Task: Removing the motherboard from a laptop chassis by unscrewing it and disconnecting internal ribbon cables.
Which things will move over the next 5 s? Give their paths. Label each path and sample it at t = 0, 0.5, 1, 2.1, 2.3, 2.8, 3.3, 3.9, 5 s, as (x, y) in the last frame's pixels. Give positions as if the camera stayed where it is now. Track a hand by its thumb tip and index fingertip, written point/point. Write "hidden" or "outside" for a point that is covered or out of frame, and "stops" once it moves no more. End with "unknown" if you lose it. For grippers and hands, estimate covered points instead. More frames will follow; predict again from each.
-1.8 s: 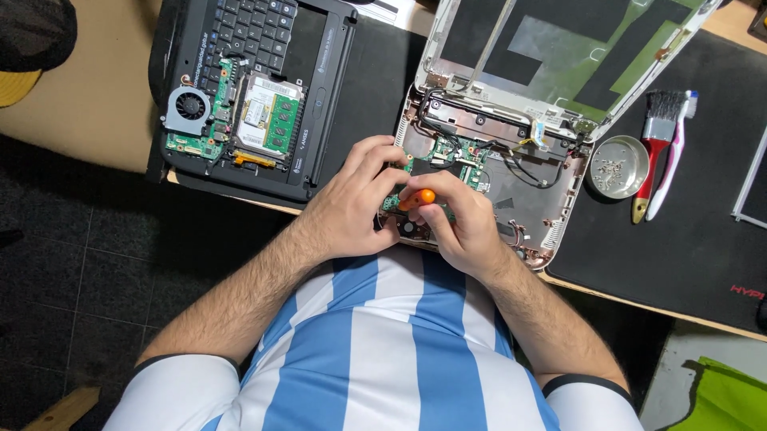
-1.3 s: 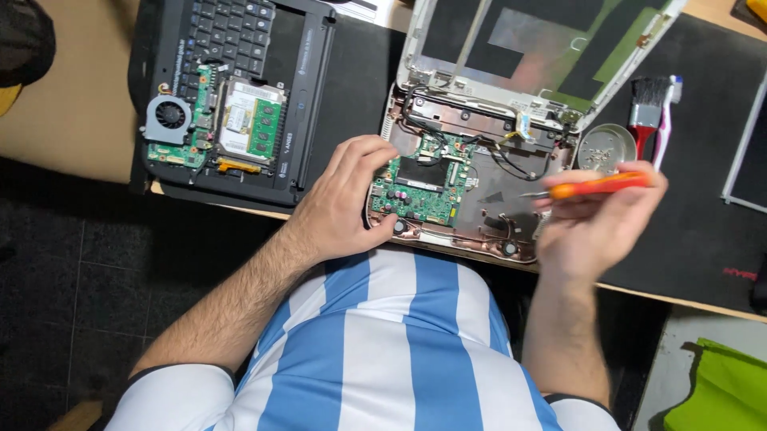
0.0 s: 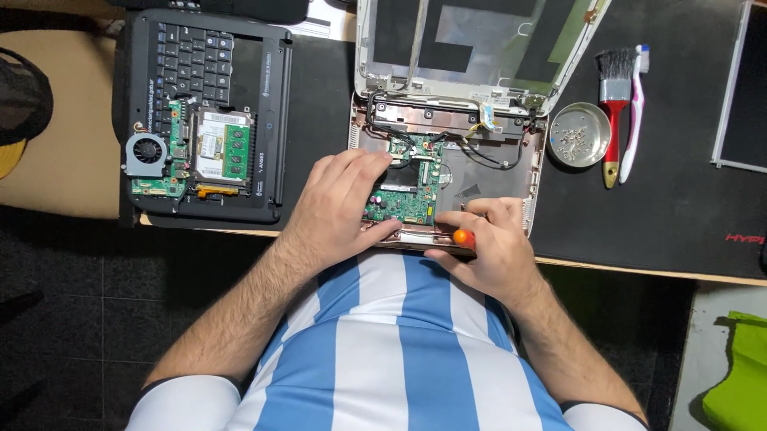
orange-handled screwdriver: (463, 238) (484, 243) (505, 245) (490, 228) (491, 228) (505, 230) (516, 215) (408, 124) (291, 21)
green motherboard: (405, 182) (402, 185) (400, 193) (401, 204) (401, 208) (395, 220) (416, 188) (314, 144) (220, 39)
left hand: (396, 223)/(392, 157) (396, 221)/(386, 153) (402, 231)/(375, 175) (398, 237)/(362, 180) (403, 243)/(368, 184) (390, 260)/(356, 200) (422, 240)/(374, 208) (251, 148)/(263, 133) (178, 36)/(171, 16)
right hand: (434, 244)/(447, 224) (440, 244)/(456, 231) (444, 252)/(485, 248) (445, 254)/(475, 233) (444, 254)/(476, 232) (456, 248)/(490, 233) (461, 222)/(499, 218) (377, 145)/(402, 134) (266, 53)/(284, 37)

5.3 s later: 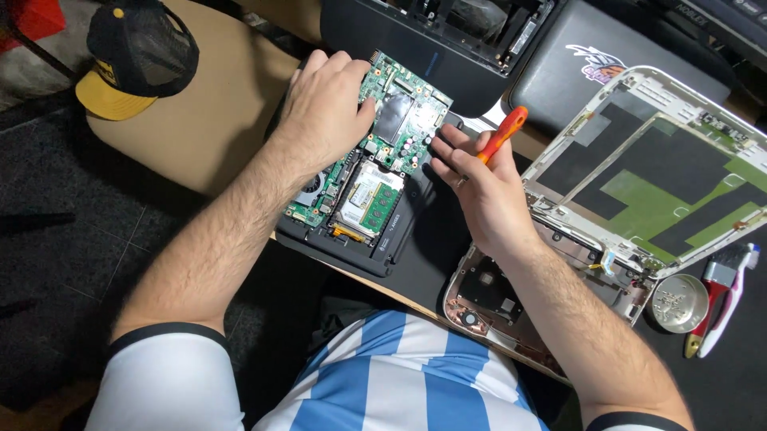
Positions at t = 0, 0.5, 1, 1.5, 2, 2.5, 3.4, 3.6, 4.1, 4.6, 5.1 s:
orange-handled screwdriver: (495, 142) (548, 256) (660, 358) (660, 359) (673, 364) (688, 370) stops
white laptop chassis with sticker on lid: (593, 236) (593, 236) (593, 236) (593, 236) (593, 236) (585, 251) (581, 259) (584, 267) (629, 293) (587, 296) (545, 280)
left hand: (370, 98)/(365, 74) (441, 251)/(440, 254) (465, 260)/(474, 258) (472, 259)/(496, 239) (561, 232)/(530, 158) (541, 193)/(543, 143) (530, 206)/(558, 182) (523, 206)/(548, 193) (642, 225)/(620, 195) (517, 324)/(515, 301) (473, 301)/(472, 288)
right hand: (456, 154)/(477, 150) (533, 273)/(521, 271) (631, 364)/(654, 343) (639, 365)/(669, 352) outside/(756, 255) (734, 284)/(739, 241) (744, 309)/(736, 257) (754, 323)/(752, 254) outside (684, 413)/(682, 396) (594, 377)/(612, 372)

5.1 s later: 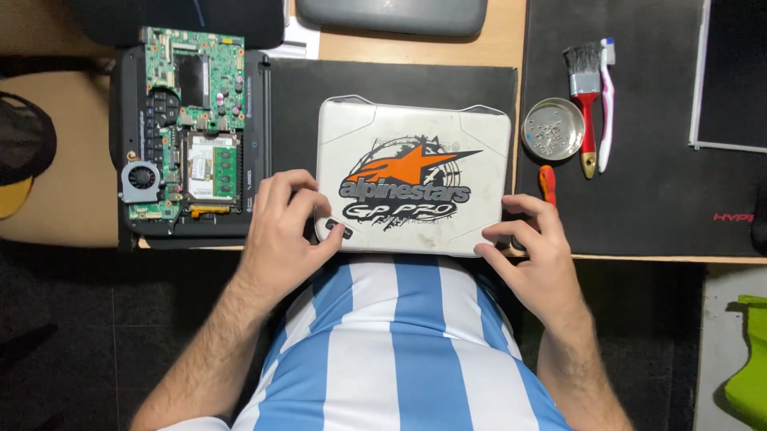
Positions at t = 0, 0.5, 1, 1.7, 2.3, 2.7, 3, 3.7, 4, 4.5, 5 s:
orange-handled screwdriver: (548, 189) (548, 189) (548, 189) (548, 189) (548, 189) (548, 189) (548, 189) (548, 189) (548, 189) (508, 167) (507, 162)
white laptop chassis with sticker on lid: (411, 177) (400, 177) (378, 153) (372, 166) (364, 167) (367, 168) stops
red-handled paintbrush: (585, 105) (585, 105) (585, 105) (608, 95) (508, 132) (479, 118) (488, 123) stops
pink and white toothbrush: (606, 104) (606, 104) (606, 104) (627, 92) (504, 118) (463, 126) hidden hidden hidden hidden hidden
round metal tin of screws: (552, 129) (552, 129) (552, 129) (552, 129) (552, 129) (552, 129) (554, 130) (576, 153) (567, 152) (567, 152) (565, 160)
left hand: (337, 225)/(323, 213) (334, 214)/(290, 160) (328, 178)/(330, 149) (318, 186)/(322, 153) (303, 185)/(317, 159) (299, 179)/(326, 157) (304, 181)/(325, 156) (305, 177)/(330, 155) (304, 175)/(332, 154) (308, 176)/(333, 156) (311, 175)/(335, 154)
right hand: (481, 243)/(490, 230) (470, 244)/(502, 184) (501, 210)/(508, 186) (600, 141)/(620, 138) (502, 177)/(523, 175) (479, 176)/(498, 158) (531, 151)/(561, 101) (548, 168)/(591, 124) (559, 178)/(617, 171) (500, 183)/(513, 183) (539, 172)/(591, 130)

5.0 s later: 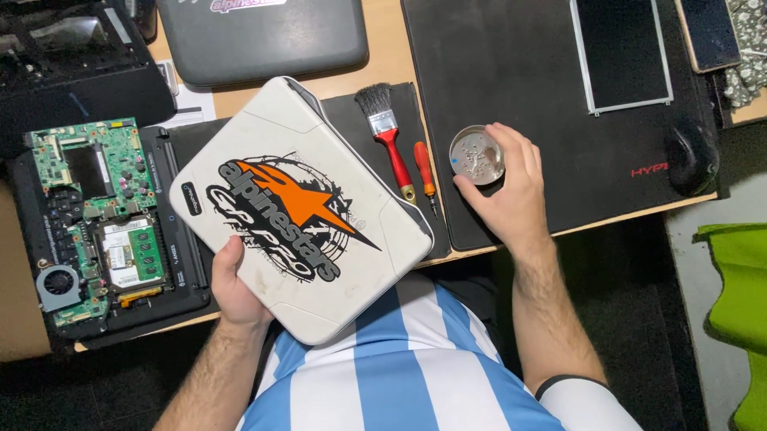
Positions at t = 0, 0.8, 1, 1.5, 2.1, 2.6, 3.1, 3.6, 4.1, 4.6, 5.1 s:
orange-handled screwdriver: (427, 177) (427, 177) (427, 177) (427, 177) (427, 177) (427, 177) (427, 177) (427, 177) (427, 177) (433, 152) (436, 170)
white laptop chassis with sticker on lid: (300, 210) (464, 41) (493, 21) (493, 41) stops
red-handled paintbrush: (388, 140) (388, 140) (388, 140) (388, 140) (388, 140) (388, 140) (388, 140) (388, 140) (388, 140) (411, 99) (415, 97)
pink and white toothbrush: hidden (361, 174) (361, 174) (361, 174) (361, 174) (361, 174) (365, 173) (385, 164) (383, 134) (395, 105) (398, 99)
round metal tin of screws: (478, 157) (475, 170) (475, 170) (475, 170) (475, 170) (475, 170) (488, 169) stops
left hand: (235, 234)/(258, 206) (415, 58)/(391, 18) (442, 58)/outside (452, 80)/(443, 44) (415, 111)/(415, 78) (346, 167)/(332, 176) (363, 182)/(371, 161) (384, 172)/(392, 169) (395, 179)/(393, 157) (408, 174)/(407, 126) (420, 161)/(412, 117)
right hand: (458, 174)/(489, 126) (551, 66)/(565, 28) (561, 58)/(568, 37) (561, 69)/(568, 50) (566, 59)/(573, 51) (517, 105)/(528, 108) (467, 189)/(483, 147) (442, 205)/(448, 187) (416, 212)/(407, 184) (408, 204)/(406, 169) (490, 126)/(497, 96)

